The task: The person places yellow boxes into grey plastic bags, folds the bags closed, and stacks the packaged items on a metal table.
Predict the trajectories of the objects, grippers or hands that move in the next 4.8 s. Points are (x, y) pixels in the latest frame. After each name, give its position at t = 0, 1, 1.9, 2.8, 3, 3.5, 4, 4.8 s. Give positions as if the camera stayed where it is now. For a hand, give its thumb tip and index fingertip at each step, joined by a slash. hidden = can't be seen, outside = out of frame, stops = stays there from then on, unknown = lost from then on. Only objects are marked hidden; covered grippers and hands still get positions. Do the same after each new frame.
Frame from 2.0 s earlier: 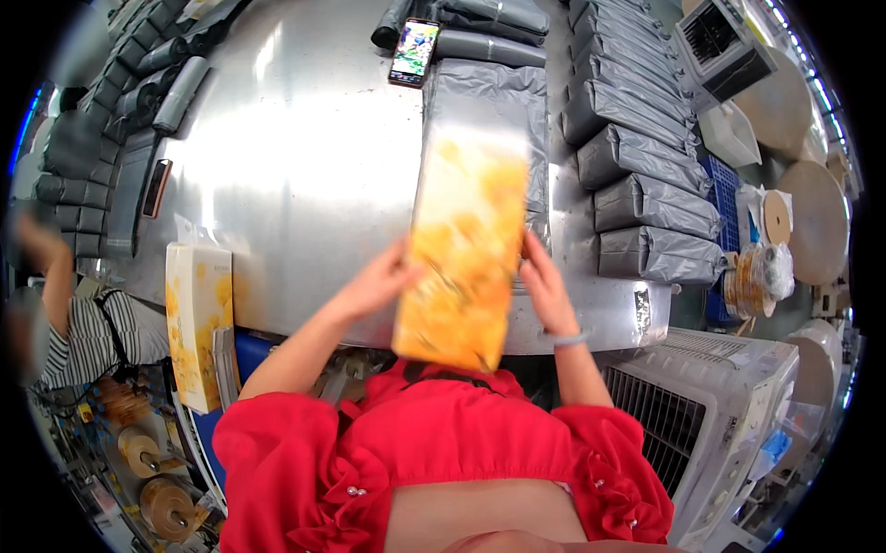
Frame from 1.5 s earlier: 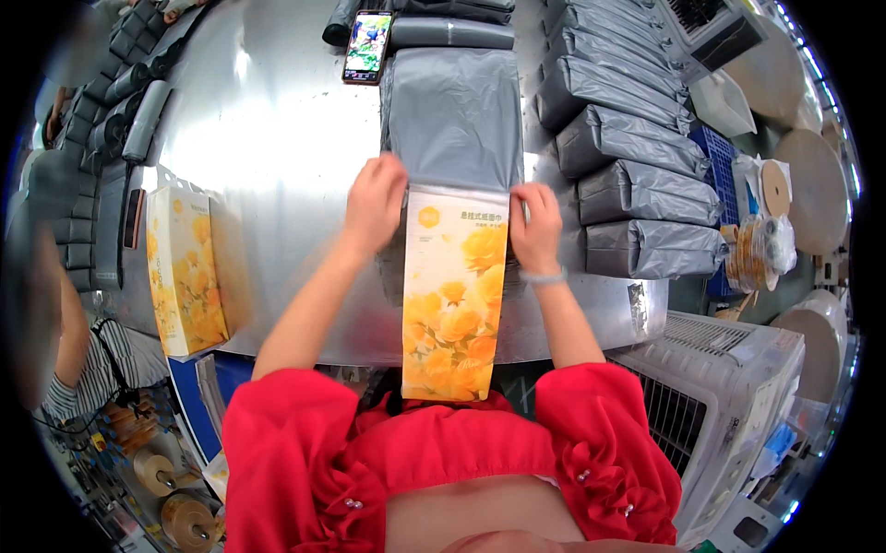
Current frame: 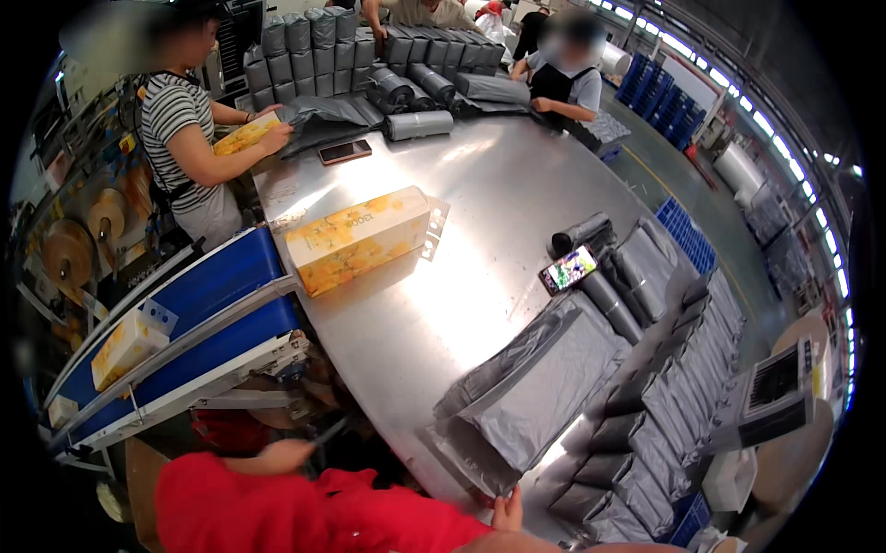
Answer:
grey plastic bag: (543, 384) (536, 384) (544, 382) (555, 375) (557, 372) stops
left hand: (305, 461)/(310, 452) (310, 451)/(308, 445) (438, 419)/(442, 416) (499, 383)/(487, 392) (505, 389)/(496, 393) (524, 394)/(521, 369) (520, 400)/(517, 376) (519, 401)/(515, 376)
right hand: (500, 497)/(513, 480) (497, 501)/(520, 479) (510, 486)/(505, 473) (551, 432)/(535, 447) (548, 432)/(539, 442) (569, 411)/(578, 406) (555, 411)/(566, 404) (553, 410)/(565, 403)

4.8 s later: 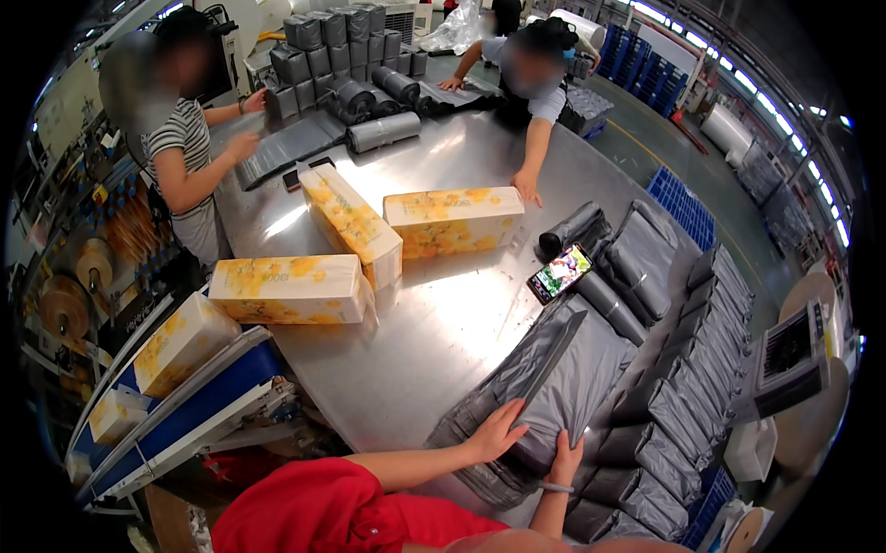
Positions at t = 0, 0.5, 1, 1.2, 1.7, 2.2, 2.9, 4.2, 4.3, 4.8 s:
grey plastic bag: (569, 387) (581, 353) (726, 356) (724, 347) stops
yellow floral box: (184, 343) (184, 343) (184, 343) (184, 343) (307, 268) (377, 231) (484, 471) hidden hidden hidden
grey plastic bag: hidden (568, 376) (568, 376) (568, 376) (568, 376) (568, 376) (570, 373) (526, 400) (522, 404) (513, 405)
left hand: (525, 429)/(520, 402) (534, 413)/(527, 361) (712, 325)/(734, 323) (695, 325)/(714, 304) (297, 309)/(290, 261) (451, 253)/(445, 218) (497, 396)/(509, 387) (427, 456)/(410, 448) (433, 496)/(421, 488) (348, 493)/(349, 487)
right hand: (563, 433)/(576, 422) (559, 427)/(595, 408) (484, 442)/(509, 418) (484, 440)/(512, 416) (524, 445)/(555, 423) (511, 434)/(521, 422) (569, 445)/(587, 429) (502, 507)/(503, 510) (484, 507)/(486, 507) (484, 528)/(483, 512)

